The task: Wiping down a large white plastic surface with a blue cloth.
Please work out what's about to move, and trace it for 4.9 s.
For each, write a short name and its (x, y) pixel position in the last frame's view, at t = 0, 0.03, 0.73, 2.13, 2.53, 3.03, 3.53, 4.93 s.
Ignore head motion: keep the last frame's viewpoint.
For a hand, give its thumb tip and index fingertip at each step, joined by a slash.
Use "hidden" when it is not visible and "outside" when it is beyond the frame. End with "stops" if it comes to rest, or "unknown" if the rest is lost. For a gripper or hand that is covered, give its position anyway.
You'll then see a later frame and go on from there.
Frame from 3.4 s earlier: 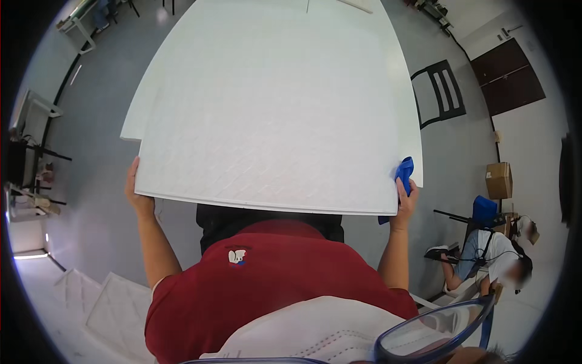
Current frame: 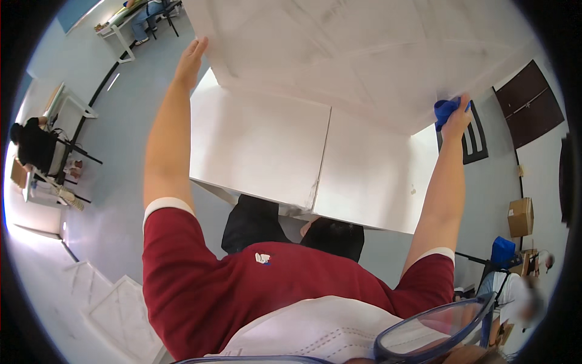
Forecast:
large white plastic panel: (341, 45) (343, 47) (342, 64) (309, 143) (309, 148) (309, 154) (313, 156) (305, 149)
blue cloth: (447, 111) (447, 111) (443, 121) (427, 217) (419, 224) (412, 226) (411, 225) (415, 213)
left hand: (202, 34)/(208, 37) (208, 36)/(213, 40) (197, 29)/(201, 31) (167, 144)/(171, 144) (178, 163)/(179, 164) (185, 165)/(187, 170) (189, 163)/(188, 169) (192, 138)/(187, 144)
right hand: (467, 94)/(456, 93) (466, 93)/(456, 92) (467, 107)/(453, 108) (441, 191)/(437, 193) (429, 197)/(427, 202) (419, 201)/(417, 208) (416, 200)/(414, 209) (414, 185)/(413, 197)

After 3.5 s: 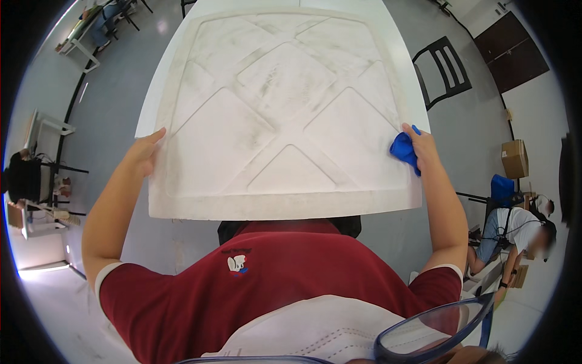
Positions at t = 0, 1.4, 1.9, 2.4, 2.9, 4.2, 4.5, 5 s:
large white plastic panel: (286, 89) (281, 84) (285, 84) (288, 83) (285, 79) (284, 83) (284, 82) (288, 76)
blue cloth: (404, 150) (406, 138) (406, 140) (400, 137) (399, 137) (441, 138) (432, 132) (384, 111)
left hand: (164, 128)/(166, 137) (164, 103)/(161, 112) (130, 127)/(132, 123) (265, 201)/(263, 182) (286, 195)/(287, 181) (277, 186)/(280, 165) (278, 185)/(282, 166) (280, 183)/(292, 174)
right hand: (403, 122)/(404, 134) (398, 109)/(400, 122) (398, 111)/(400, 124) (394, 110)/(395, 125) (393, 110)/(394, 122) (461, 129)/(449, 129) (450, 122)/(440, 121) (383, 116)/(398, 90)

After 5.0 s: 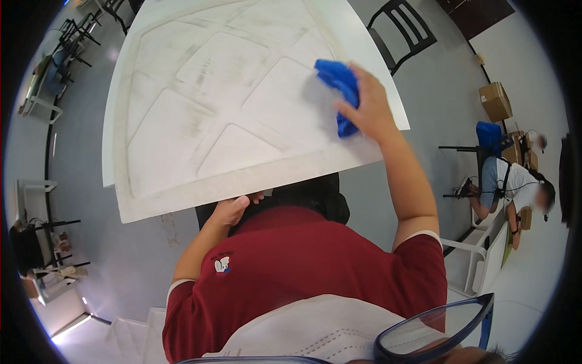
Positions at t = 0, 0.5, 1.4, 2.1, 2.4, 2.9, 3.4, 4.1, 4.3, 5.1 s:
blue cloth: (340, 91) (331, 97) (333, 97) (280, 114) (278, 129) (280, 128) (268, 115) (177, 123) (178, 116) (134, 118)
left hand: (245, 198)/(257, 183) (245, 187)/(258, 184) (248, 195)/(258, 189) (216, 224)/(233, 208) (177, 247)/(196, 206) (294, 158)/(312, 127) (276, 136)/(298, 128) (196, 123)/(188, 96) (194, 110)/(188, 88) (138, 107)/(125, 98)
right hand: (339, 97)/(351, 64) (326, 118)/(325, 91) (334, 117)/(334, 89) (284, 133)/(282, 93) (336, 91)/(342, 63) (378, 92)/(387, 81) (388, 92)/(389, 88) (387, 95)/(388, 92) (387, 94)/(388, 92) (395, 96)/(393, 93)

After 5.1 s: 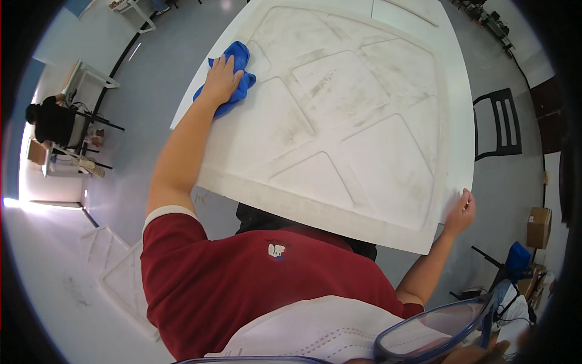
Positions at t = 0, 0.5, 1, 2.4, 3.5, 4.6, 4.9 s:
blue cloth: (229, 78) (243, 70) (257, 62) (305, 90) (354, 112) (391, 177) (389, 175)

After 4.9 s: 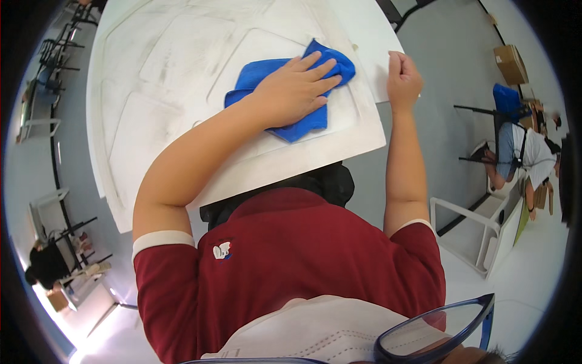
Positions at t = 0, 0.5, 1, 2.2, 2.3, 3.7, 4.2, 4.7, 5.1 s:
blue cloth: (291, 91) (223, 113) (144, 133) (125, 180) (126, 180) (207, 103) (319, 47) (317, 44) (338, 50)
left hand: (322, 98)/(337, 77) (240, 112)/(252, 90) (153, 122)/(148, 100) (127, 182)/(116, 165) (127, 182)/(117, 165) (187, 200)/(162, 174) (182, 201)/(166, 178) stops
right hand: (394, 55)/(392, 53) (399, 54)/(396, 53) (402, 55)/(399, 54) (403, 52)/(402, 50) (404, 53)/(403, 50) (206, 111)/(192, 99) (312, 47)/(315, 18) (315, 42)/(311, 23) (334, 47)/(340, 17)

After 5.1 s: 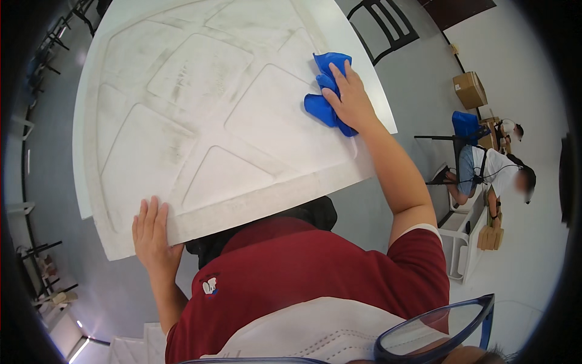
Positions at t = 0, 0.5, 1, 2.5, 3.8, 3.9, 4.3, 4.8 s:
blue cloth: (332, 92) (330, 92) (310, 98) (211, 96) (173, 97) (171, 92) (129, 141) (117, 172)
left hand: (175, 230)/(163, 203) (175, 230)/(162, 203) (173, 230)/(162, 200) (179, 231)/(164, 205) (183, 230)/(168, 205) (184, 230)/(168, 205) (187, 233)/(172, 206) (189, 237)/(174, 206)
right hand: (329, 89)/(336, 63) (324, 90)/(330, 68) (307, 97)/(305, 70) (196, 111)/(185, 87) (163, 101)/(151, 79) (158, 92)/(152, 71) (117, 152)/(107, 133) (99, 170)/(105, 129)

